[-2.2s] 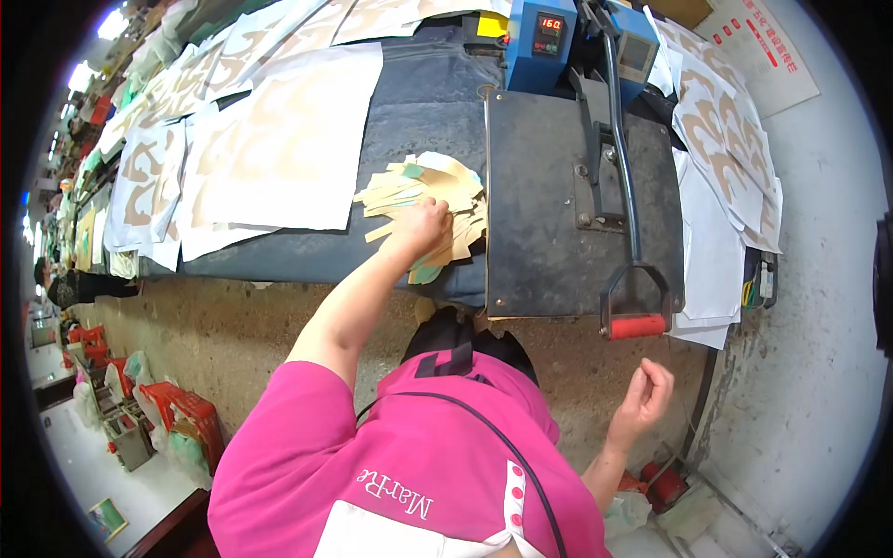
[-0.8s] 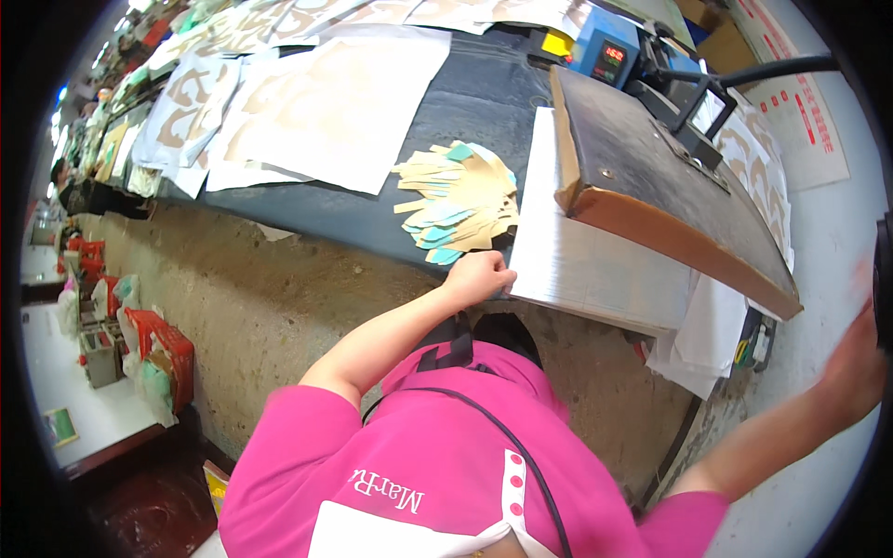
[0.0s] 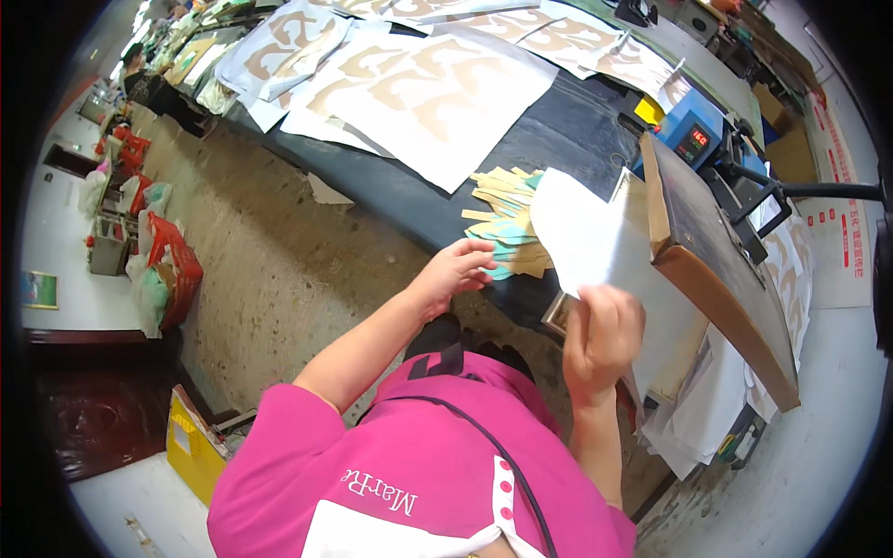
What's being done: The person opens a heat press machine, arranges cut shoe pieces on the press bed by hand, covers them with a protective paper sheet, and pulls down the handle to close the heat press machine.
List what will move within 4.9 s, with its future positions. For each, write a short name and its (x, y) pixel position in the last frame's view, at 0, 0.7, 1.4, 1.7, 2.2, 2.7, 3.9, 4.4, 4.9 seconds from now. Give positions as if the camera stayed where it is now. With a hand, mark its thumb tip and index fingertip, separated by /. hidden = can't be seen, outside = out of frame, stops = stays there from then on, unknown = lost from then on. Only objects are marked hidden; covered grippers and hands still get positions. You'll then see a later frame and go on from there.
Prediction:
white sheet with four tan shoe pieces: (614, 265) (418, 32) (499, 80) (499, 72) (503, 79) (500, 107) stops
left hand: (494, 257)/(498, 255) (348, 127)/(377, 131) (411, 111)/(418, 112) (440, 124)/(442, 129) (435, 121)/(436, 123) (418, 169)/(422, 166) (521, 240)/(519, 223) (525, 235)/(524, 219) (507, 236)/(510, 221)
right hand: (580, 303)/(586, 295) outside (616, 36)/(620, 36) (619, 69)/(626, 68) (522, 198)/(521, 196) (541, 275)/(541, 270) (662, 434)/(666, 430) (551, 246)/(563, 239) (538, 224)/(544, 223)

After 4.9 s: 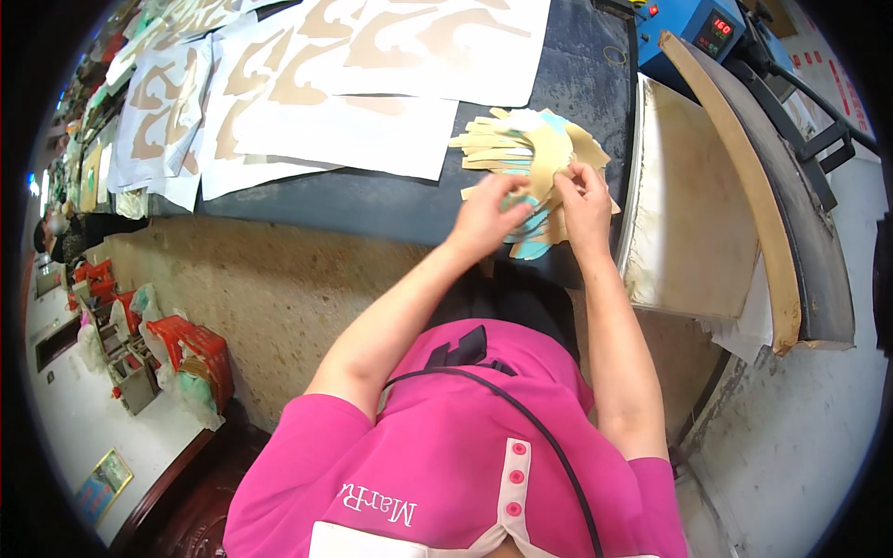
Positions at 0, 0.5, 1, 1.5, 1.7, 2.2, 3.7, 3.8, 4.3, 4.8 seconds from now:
tan shoe piece with teal patches: (551, 151) (559, 162) (583, 191) (558, 189) (554, 190) (577, 197) (685, 146) (687, 146) (686, 138) (686, 138)
tan shoe piece with teal patches: hidden hidden hidden hidden hidden (523, 203) (551, 300) (554, 301) (618, 320) (707, 280)
tan shoe piece with teal patches: hidden (473, 182) (437, 173) stops
left hand: (529, 208)/(525, 184) (485, 148)/(485, 139) (559, 187)/(567, 188) (520, 184)/(530, 193) (516, 192)/(528, 185) (524, 217)/(536, 196) (545, 317)/(552, 302) (548, 321)/(556, 306) (614, 333)/(631, 306) (693, 301)/(691, 268)
right hand: (561, 179)/(565, 172) (595, 172)/(580, 149) (613, 177)/(609, 171) (585, 184)/(585, 172) (578, 189)/(582, 180) (610, 204)/(614, 199) (665, 134)/(666, 113) (665, 135)/(667, 114) (671, 186)/(656, 162) (724, 273)/(721, 261)

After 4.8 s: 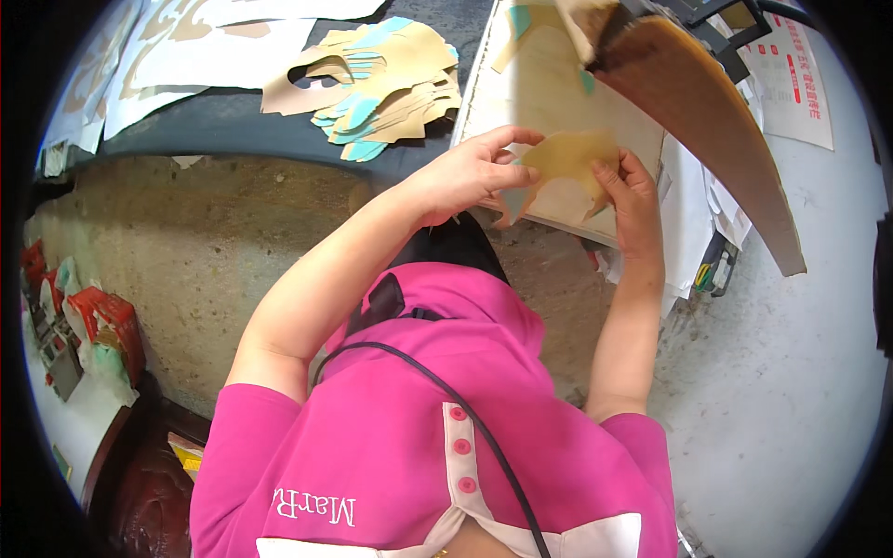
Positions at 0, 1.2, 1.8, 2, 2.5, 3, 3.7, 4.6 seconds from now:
tan shoe piece with teal patches: (565, 158) (632, 73) stops
tan shoe piece with teal patches: (283, 84) (283, 84) (283, 84) (283, 84) (292, 93) (299, 98) (516, 125) (517, 130)
left hand: (542, 178)/(545, 149) (328, 229)/(330, 216) (307, 201)/(312, 190) (302, 190)/(308, 181) (296, 99)/(273, 84) (298, 94)/(291, 94) (433, 127)/(444, 67) (457, 172)/(453, 151)
right hand: (598, 161)/(594, 151) (621, 69)/(626, 55) (619, 71)/(623, 57) (621, 73)/(626, 61) (393, 98)/(391, 83) (332, 136)/(333, 93) (502, 150)/(481, 146) (509, 106)/(487, 95)

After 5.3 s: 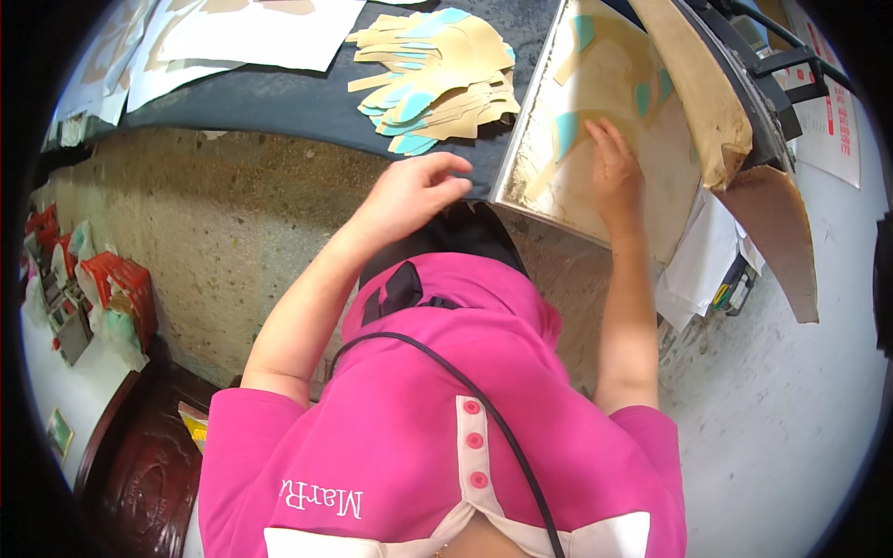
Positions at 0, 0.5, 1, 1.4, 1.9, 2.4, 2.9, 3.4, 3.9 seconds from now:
tan shoe piece with teal patches: hidden hidden hidden (458, 74) (451, 67) (632, 216) (670, 167) (675, 175) (669, 180)
left hand: (465, 186)/(464, 174) (403, 168)/(406, 160) (400, 125)/(393, 109) (446, 90)/(441, 83) (442, 112)/(439, 105) (393, 162)/(395, 156) (424, 215)/(424, 204) (440, 216)/(439, 202) (436, 202)/(435, 189)
right hand: (599, 150)/(588, 128) (592, 126)/(582, 111) (588, 121)/(578, 105) (468, 112)/(469, 99) (452, 85)/(454, 75) (641, 233)/(635, 211) (691, 168)/(697, 155) (642, 179)/(647, 155) (641, 183)/(641, 160)

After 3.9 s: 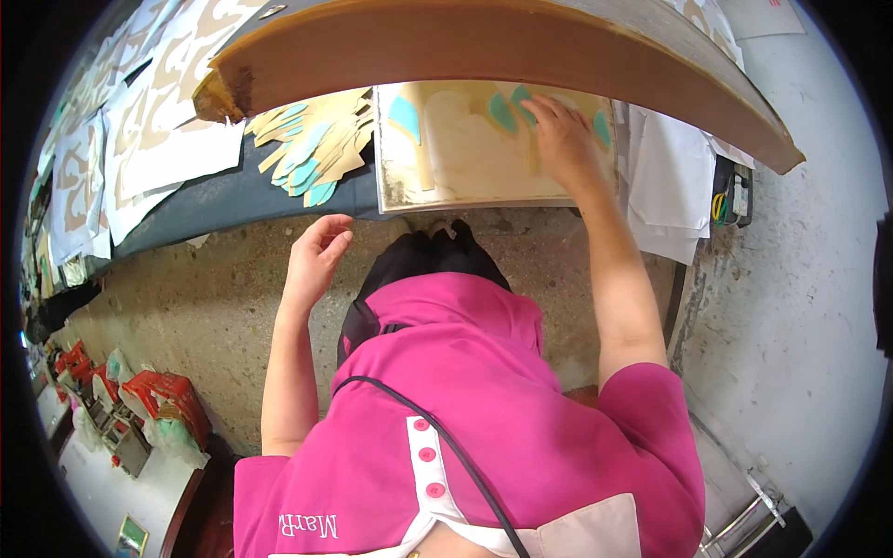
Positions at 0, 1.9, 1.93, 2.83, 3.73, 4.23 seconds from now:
white protective paper with blue logos: (670, 167) (670, 167) (670, 167) (706, 160) (723, 220) (732, 294)
left hand: (349, 234)/(348, 223) (344, 233)/(345, 223) (346, 233)/(347, 222) (518, 265)/(517, 242) (682, 243)/(694, 238) (694, 284)/(690, 280)
right hand: (543, 125)/(530, 103) (539, 128)/(526, 103) (540, 129)/(528, 103) (701, 206)/(700, 197) (694, 277)/(709, 278) (731, 293)/(725, 265)

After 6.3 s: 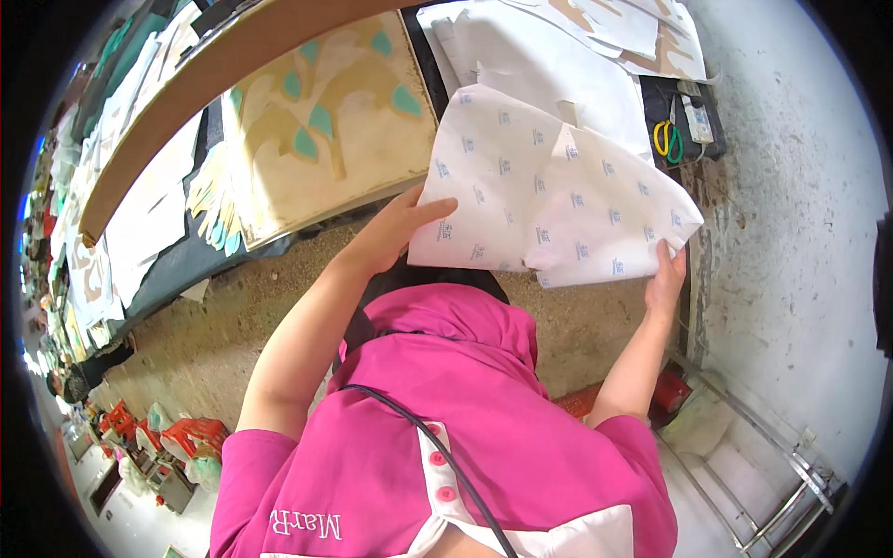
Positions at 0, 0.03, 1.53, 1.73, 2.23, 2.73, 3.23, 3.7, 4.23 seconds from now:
white protective paper with blue logos: (551, 188) (552, 192) (316, 181) (325, 171) (384, 185) (529, 237) (501, 227) (385, 180) (319, 147)
left hand: (454, 219)/(462, 203) (454, 213)/(462, 197) (223, 262)/(210, 234) (234, 268)/(212, 232) (252, 269)/(247, 230) (417, 237)/(426, 218) (355, 203)/(366, 182) (239, 215)/(230, 184) (199, 173)/(187, 157)
right hand: (661, 238)/(665, 228) (663, 239)/(667, 228) (466, 54)/(468, 52) (487, 66)/(488, 62) (548, 174)/(544, 165) (605, 290)/(604, 283) (616, 276)/(615, 264) (567, 151)/(565, 145) (449, 45)/(460, 51)

